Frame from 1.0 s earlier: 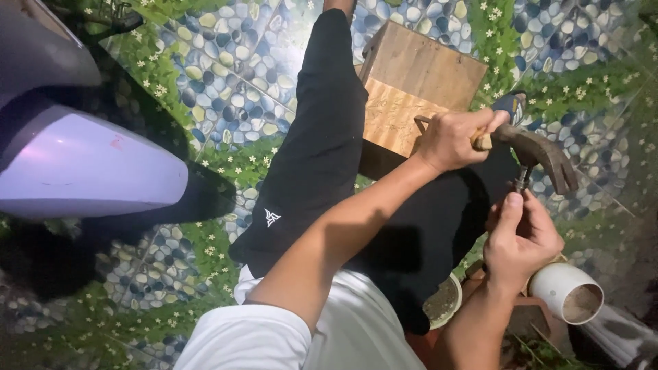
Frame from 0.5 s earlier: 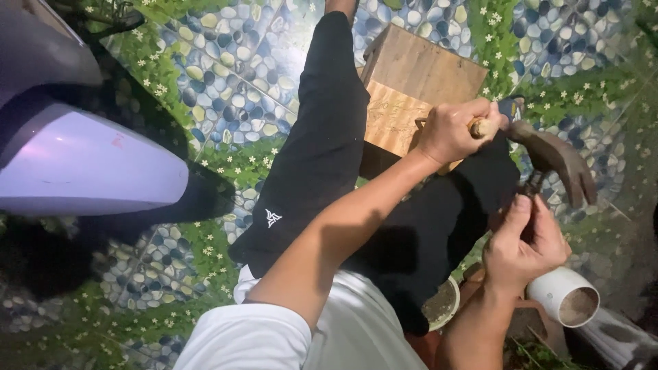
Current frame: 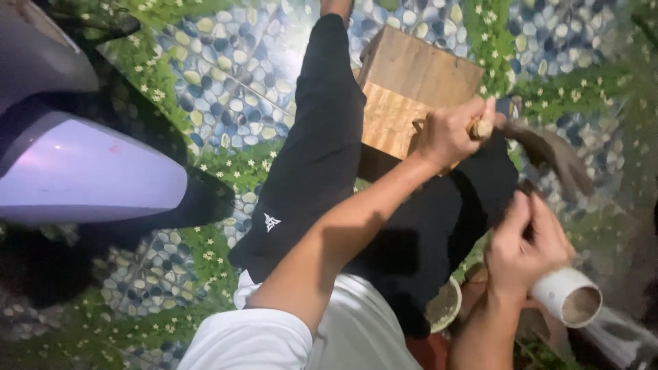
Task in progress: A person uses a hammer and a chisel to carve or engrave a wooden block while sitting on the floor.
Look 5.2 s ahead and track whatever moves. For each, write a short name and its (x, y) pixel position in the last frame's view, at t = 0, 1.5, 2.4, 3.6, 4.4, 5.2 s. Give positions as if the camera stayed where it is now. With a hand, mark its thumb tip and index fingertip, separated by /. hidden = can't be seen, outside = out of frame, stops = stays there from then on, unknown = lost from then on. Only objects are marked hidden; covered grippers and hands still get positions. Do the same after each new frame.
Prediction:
metal claw hammer: (539, 171) (512, 108) (502, 111) (526, 113) (513, 129) (538, 119)
wooden-handled chisel: (464, 127) (463, 125) (461, 128) (460, 109) (460, 112) (474, 119)
left hand: (489, 105)/(475, 123) (484, 124)/(483, 131) (479, 132)/(474, 143) (481, 94)/(467, 107) (483, 95)/(464, 113) (494, 113)/(484, 115)
right hand: (526, 192)/(519, 191) (492, 137)/(505, 131) (490, 140)/(507, 127) (519, 147)/(507, 146) (516, 159)/(522, 146) (511, 143)/(509, 135)

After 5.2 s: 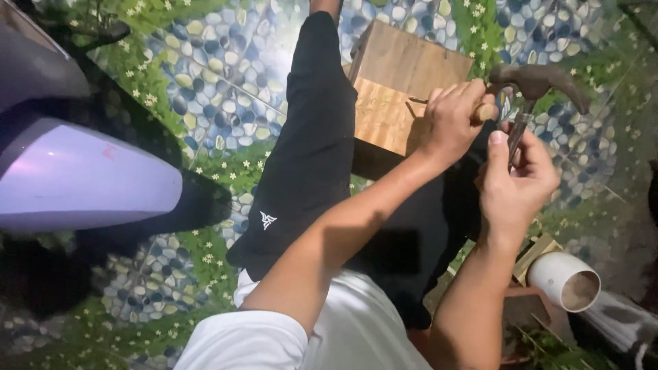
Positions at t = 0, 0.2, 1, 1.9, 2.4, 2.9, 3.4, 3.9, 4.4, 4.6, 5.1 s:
metal claw hammer: (527, 105) (527, 92) (535, 18) (506, 69) (496, 68) (538, 81) (524, 105) (518, 109) (527, 115) (525, 119) (523, 120)
wooden-handled chisel: (465, 109) (465, 106) (457, 91) (459, 98) (452, 100) (455, 102) (450, 92) (450, 99) (455, 101) (454, 103) (453, 110)
left hand: (484, 102)/(475, 104) (488, 109)/(484, 109) (476, 74)/(474, 90) (483, 93)/(473, 99) (478, 90)/(469, 100) (478, 82)/(472, 100) (473, 69)/(451, 97) (479, 84)/(454, 103) (478, 81)/(459, 105) (477, 81)/(457, 106) (477, 88)/(462, 110)
right hand: (502, 130)/(500, 123) (492, 117)/(503, 107) (492, 57)/(493, 63) (471, 95)/(482, 90) (465, 98)/(474, 93) (523, 112)/(504, 116) (513, 135)/(504, 134) (505, 145)/(496, 164) (513, 152)/(501, 174) (513, 153)/(497, 173) (510, 152)/(496, 151)

